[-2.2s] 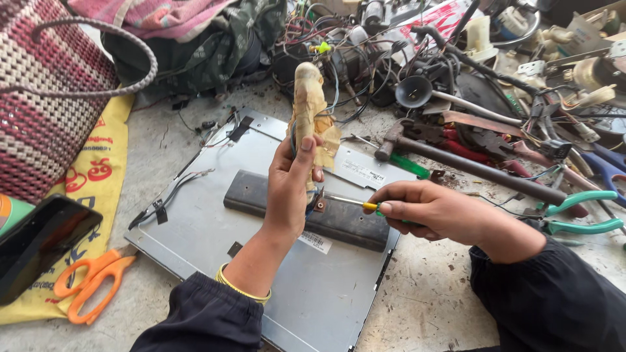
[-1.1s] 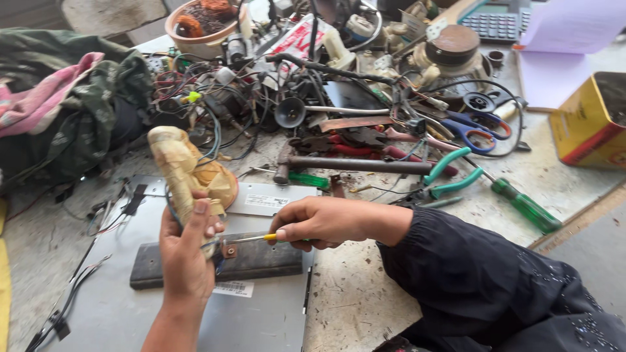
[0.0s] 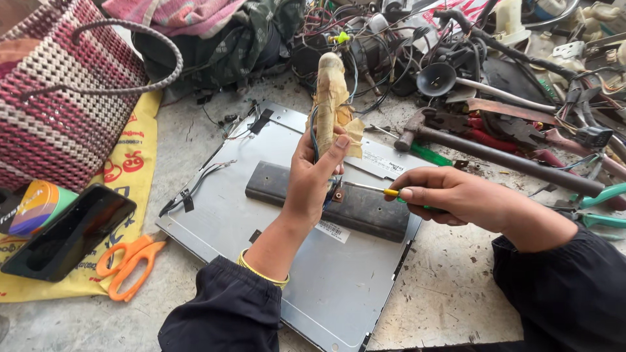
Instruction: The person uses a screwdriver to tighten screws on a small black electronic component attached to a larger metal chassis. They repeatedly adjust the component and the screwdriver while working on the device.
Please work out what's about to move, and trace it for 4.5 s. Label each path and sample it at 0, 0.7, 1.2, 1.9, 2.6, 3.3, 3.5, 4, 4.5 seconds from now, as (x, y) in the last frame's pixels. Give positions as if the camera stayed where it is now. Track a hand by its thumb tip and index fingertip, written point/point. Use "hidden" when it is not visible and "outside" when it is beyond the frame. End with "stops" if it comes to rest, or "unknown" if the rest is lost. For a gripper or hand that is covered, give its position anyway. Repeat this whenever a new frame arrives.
left hand: (344, 139)/(341, 133) (344, 136)/(344, 133) (323, 128)/(348, 142) (326, 127)/(345, 144) (326, 127)/(345, 144) (327, 126)/(346, 144) (324, 124)/(345, 148) (321, 120)/(344, 142) (318, 122)/(340, 140)
right hand: (404, 192)/(386, 199) (401, 189)/(388, 198) (395, 200)/(382, 192) (392, 202)/(383, 209) (396, 206)/(395, 197) (407, 201)/(394, 190) (400, 205)/(387, 193) (394, 206)/(384, 180) (399, 201)/(382, 179)

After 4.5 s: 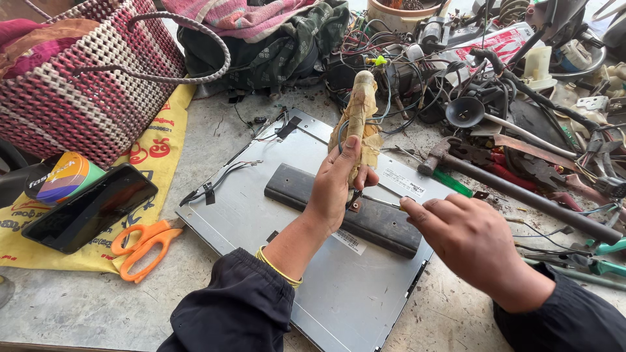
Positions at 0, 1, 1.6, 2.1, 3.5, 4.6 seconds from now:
left hand: (349, 137)/(367, 158) (361, 143)/(375, 164) (358, 140)/(374, 159) (364, 141)/(379, 160) (364, 143)/(378, 165) (369, 143)/(380, 164)
right hand: (416, 225)/(402, 201) (420, 223)/(426, 216) (415, 226)/(407, 206) (424, 228)/(418, 222) (427, 227)/(428, 210) (430, 231)/(425, 216)

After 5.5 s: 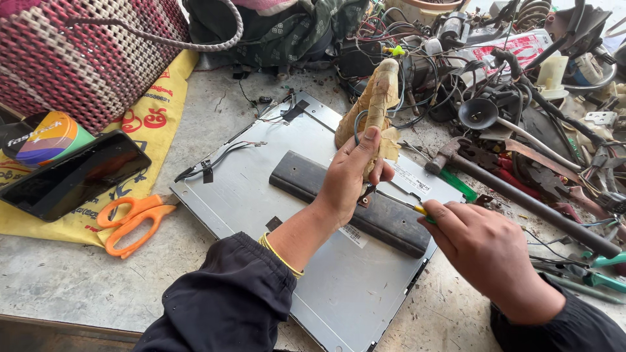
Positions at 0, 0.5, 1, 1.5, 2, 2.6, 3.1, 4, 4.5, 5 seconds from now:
left hand: (372, 128)/(385, 147) (371, 131)/(386, 150) (375, 132)/(386, 155) (382, 138)/(390, 162) (382, 138)/(391, 159) (377, 133)/(388, 152) (374, 133)/(386, 153) stops
right hand: (423, 225)/(426, 205) (433, 223)/(420, 198) (424, 222)/(444, 207) (446, 224)/(446, 212) (444, 221)/(446, 205) (440, 229)/(444, 212) (428, 228)/(440, 215) (434, 227)/(438, 210) (431, 224)/(435, 210) (425, 228)/(436, 210)

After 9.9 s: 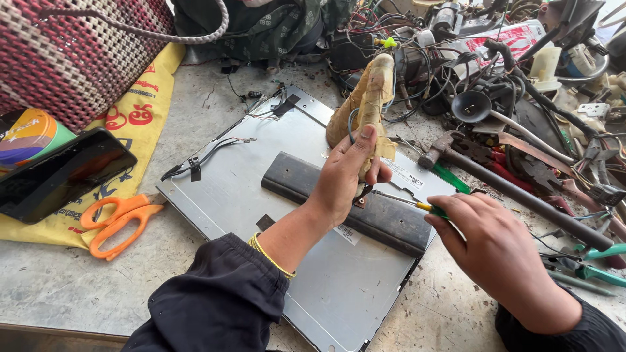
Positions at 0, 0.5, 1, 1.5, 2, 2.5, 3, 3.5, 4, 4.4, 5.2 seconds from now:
left hand: (368, 128)/(379, 147) (369, 126)/(382, 148) (367, 127)/(381, 147) (366, 126)/(380, 149) (367, 128)/(381, 148) (376, 135)/(384, 168) (406, 153)/(414, 172) (411, 162)/(419, 158) (404, 166)/(411, 165) stops
right hand: (429, 222)/(434, 202) (430, 217)/(427, 202) (422, 221)/(430, 197) (427, 222)/(433, 206) (430, 220)/(433, 205) (416, 224)/(423, 205) (411, 224)/(415, 210) (409, 230)/(408, 206) (405, 229)/(401, 211) (401, 227)/(403, 213) (403, 223)/(405, 216)

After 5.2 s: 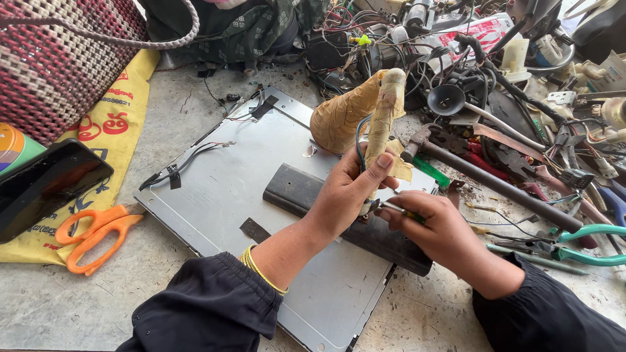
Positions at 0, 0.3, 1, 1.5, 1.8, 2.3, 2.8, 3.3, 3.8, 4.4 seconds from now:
left hand: (385, 160)/(392, 158) (404, 186)/(398, 150) (371, 215)/(364, 184) (370, 211)/(365, 185) (364, 207)/(369, 187) (362, 205)/(367, 185) (363, 157)/(382, 148) (361, 161)/(383, 147) (359, 163)/(370, 149) (367, 177)/(374, 145)
right hand: (387, 216)/(388, 210) (382, 224)/(387, 199) (384, 208)/(387, 201) (379, 216)/(381, 206) (378, 219)/(382, 202) (378, 218)/(382, 203) (377, 223)/(376, 206) stops

